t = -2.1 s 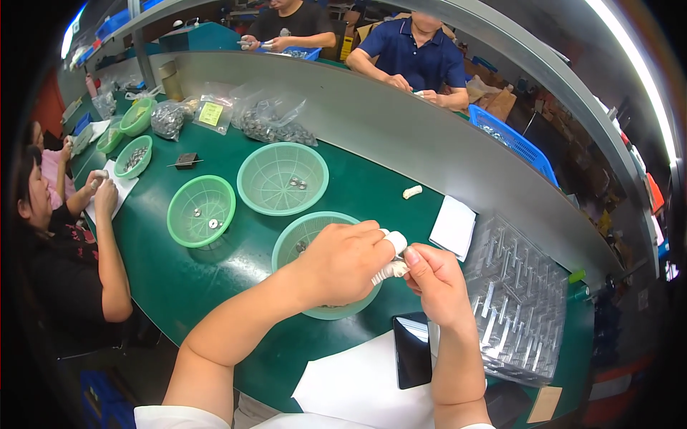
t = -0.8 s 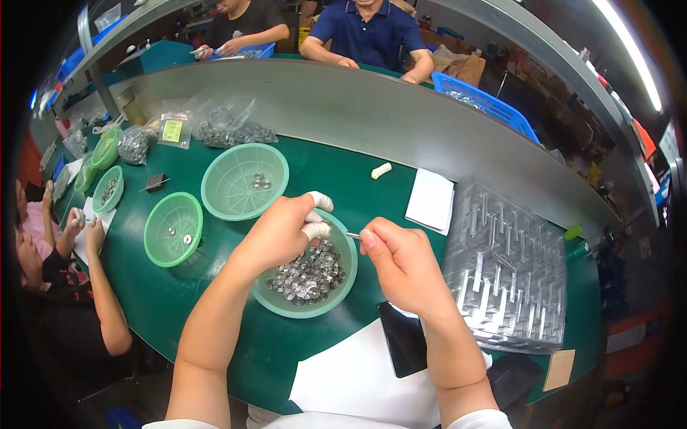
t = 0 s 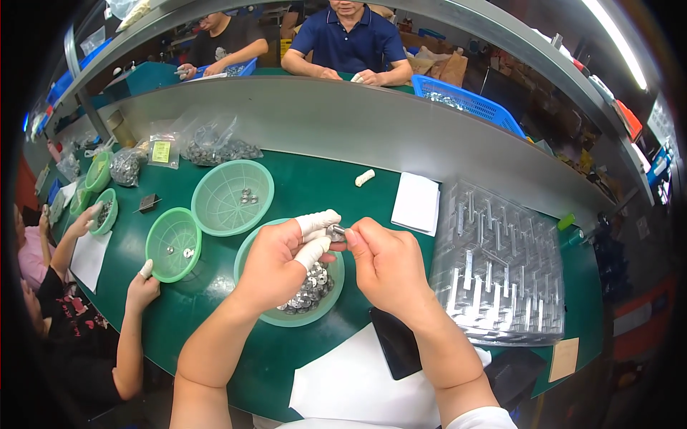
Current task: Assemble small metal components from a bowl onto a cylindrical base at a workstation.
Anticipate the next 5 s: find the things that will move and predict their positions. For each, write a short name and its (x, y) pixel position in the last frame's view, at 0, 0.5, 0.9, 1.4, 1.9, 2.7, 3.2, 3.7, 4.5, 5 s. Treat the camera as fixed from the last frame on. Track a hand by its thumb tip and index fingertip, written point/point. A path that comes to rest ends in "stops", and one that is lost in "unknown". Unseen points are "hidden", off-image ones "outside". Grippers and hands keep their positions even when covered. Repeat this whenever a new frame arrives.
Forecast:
thin metal rod: (340, 231) (336, 236) (339, 236) (336, 254) (353, 244) (338, 252) (347, 259) (347, 260) (347, 241) (343, 239)
small metal disc: (331, 231) (331, 233) (331, 235) (329, 254) (340, 245) (320, 259) (208, 253) (140, 245) hidden hidden
left hand: (324, 242)/(338, 218) (320, 255)/(332, 218) (326, 252)/(332, 216) (329, 261)/(330, 242) (302, 204)/(337, 226) (331, 225)/(355, 241) (181, 204)/(186, 193) (261, 250)/(264, 237) (303, 269)/(314, 261) (312, 231)/(325, 227)
right hand: (350, 234)/(359, 244) (344, 240)/(357, 251) (348, 234)/(355, 253) (340, 251)/(345, 273) (357, 233)/(356, 231) (355, 238)/(352, 235) (351, 241)/(349, 244) (351, 259)/(339, 257) (344, 243)/(350, 249) (345, 239)/(353, 252)

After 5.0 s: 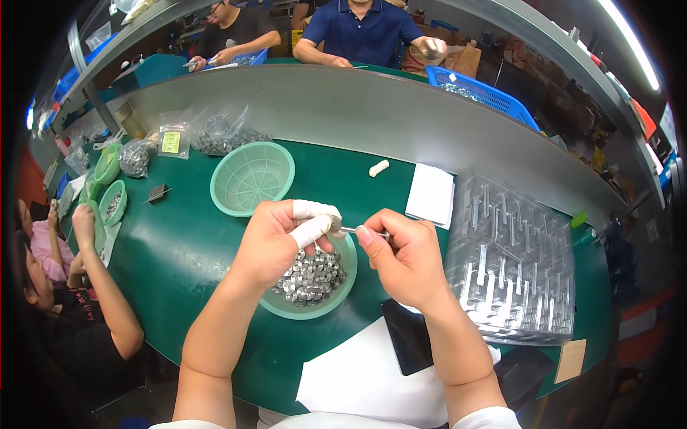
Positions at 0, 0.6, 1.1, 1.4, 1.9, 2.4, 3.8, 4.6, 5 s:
thin metal rod: (357, 231) (366, 223) (353, 238) (353, 235) (367, 238) (373, 240) (349, 263) (357, 227) (357, 231)
small metal disc: (335, 224) (337, 221) (341, 237) (345, 235) (363, 240) (274, 192) (181, 236) stops
left hand: (326, 221)/(338, 218) (329, 222)/(339, 211) (330, 231)/(341, 222) (337, 229)/(349, 214) (319, 203)/(356, 210) (261, 190)/(273, 177) (272, 259)/(286, 247) (335, 218)/(340, 209) (338, 218)/(343, 213)
right hand: (359, 230)/(367, 244) (372, 221)/(378, 237) (358, 234)/(359, 255) (358, 230)/(360, 251) (371, 224)/(379, 230) (378, 219)/(379, 227) (355, 255)/(362, 262) (363, 217)/(371, 245) (366, 219)/(373, 245)

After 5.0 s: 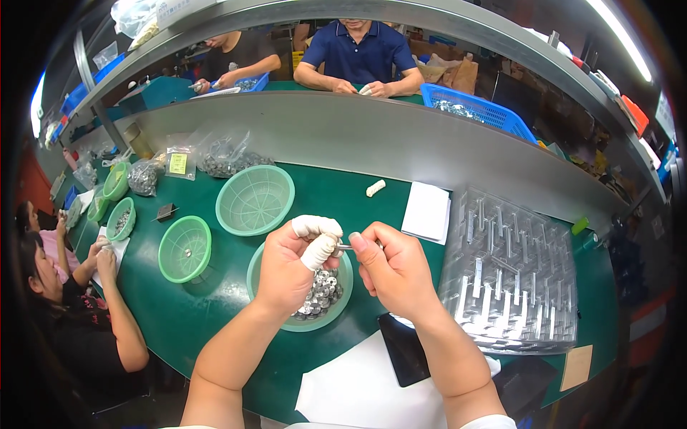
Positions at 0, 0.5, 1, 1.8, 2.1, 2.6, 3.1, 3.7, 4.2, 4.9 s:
thin metal rod: (348, 248) (345, 245) (348, 245) (346, 247) (349, 244) (348, 244) (349, 243) (358, 237) (356, 243) (348, 247)
small metal disc: (337, 248) (335, 245) (338, 243) (338, 247) hidden hidden hidden (261, 192) (259, 224) (259, 224)
left hand: (330, 236)/(335, 231) (327, 238)/(337, 232) (344, 255)/(342, 237) (312, 217)/(351, 252) (343, 237)/(354, 243) (343, 242)/(350, 241) (344, 249)/(348, 236) (263, 203)/(261, 179) (311, 296)/(326, 286) (318, 238)/(320, 231)
right hand: (355, 236)/(363, 261) (352, 234)/(359, 261) (356, 234)/(365, 259) (351, 241)/(367, 256) (354, 238)/(368, 249) (352, 238)/(368, 256) (357, 237)/(374, 257) (368, 227)/(381, 245) (364, 232)/(378, 251) (355, 237)/(368, 254)

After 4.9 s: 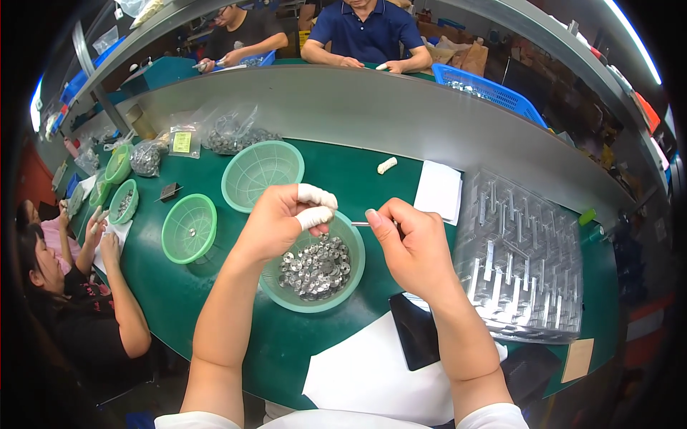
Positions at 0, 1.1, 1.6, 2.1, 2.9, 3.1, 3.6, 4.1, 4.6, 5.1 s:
thin metal rod: (363, 224) (352, 240) (361, 230) (363, 233) (357, 234) (365, 228) (365, 227) (368, 215) (367, 220) (361, 221)
small metal disc: hidden (342, 240) (351, 230) (351, 234) (352, 229) (353, 228) (351, 224) (305, 203) (271, 186) (271, 186)
left hand: (330, 214)/(332, 208) (336, 237)/(344, 230) (343, 226)/(352, 216) (350, 241)/(354, 219) (349, 229)/(340, 255) (365, 248)/(354, 222) (366, 235)/(351, 225) (279, 179)/(270, 170) (320, 268)/(332, 264) (338, 217)/(345, 216)
right hand: (371, 213)/(384, 231) (359, 227)/(369, 253) (370, 214)/(378, 249) (371, 217)/(382, 250) (361, 224)/(373, 242) (373, 214)/(378, 246) (367, 219)/(375, 239) (377, 205)/(385, 224) (376, 209)/(384, 230) (370, 211)/(380, 230)

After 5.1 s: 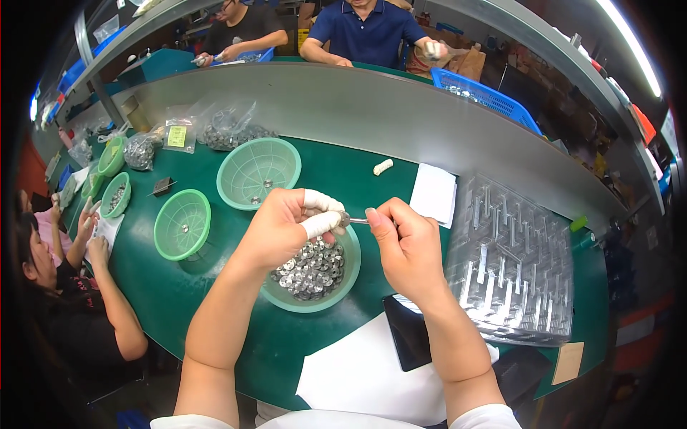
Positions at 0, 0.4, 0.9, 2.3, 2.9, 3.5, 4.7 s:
thin metal rod: (360, 221) (366, 218) (363, 229) (359, 225) (373, 211) hidden (355, 220)
small metal disc: (342, 219) (348, 218) (351, 227) (351, 225) (318, 202) (291, 184) (291, 184)
left hand: (337, 217)/(343, 215) (338, 215)/(347, 210) (342, 222)/(351, 217) (363, 240)/(352, 217) (312, 188)/(317, 191) (295, 258)/(303, 249) (336, 216)/(345, 209)
right hand: (369, 212)/(378, 231) (375, 208)/(382, 231) (372, 212)/(377, 244) (369, 212)/(375, 239) (386, 203)/(392, 220) unknown

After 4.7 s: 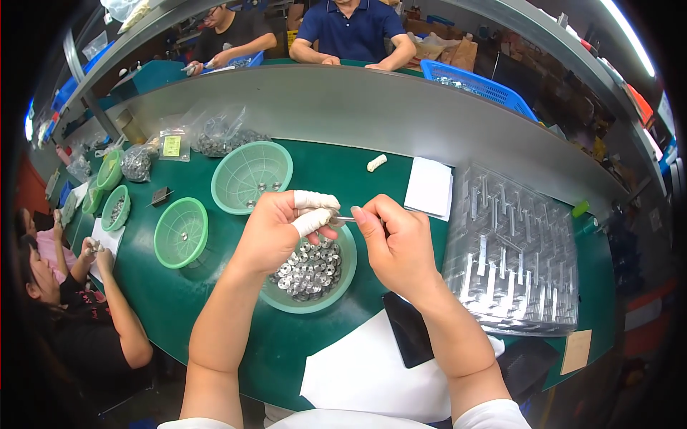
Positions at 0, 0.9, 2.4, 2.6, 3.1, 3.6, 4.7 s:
small metal disc: (332, 217) (344, 210) (339, 229) (343, 230) (297, 210) (250, 188) (250, 188)
left hand: (327, 215)/(336, 208) (334, 234)/(340, 200) (344, 236)/(342, 234) (358, 248)/(347, 212) (339, 220)/(337, 228) (293, 198)/(286, 174) (335, 234)/(338, 218)
right hand: (357, 209)/(367, 226) (366, 205)/(373, 221) (352, 220)/(362, 239) (357, 213)/(365, 242) (347, 217)/(360, 223) (363, 207)/(371, 219) (357, 214)/(363, 238)

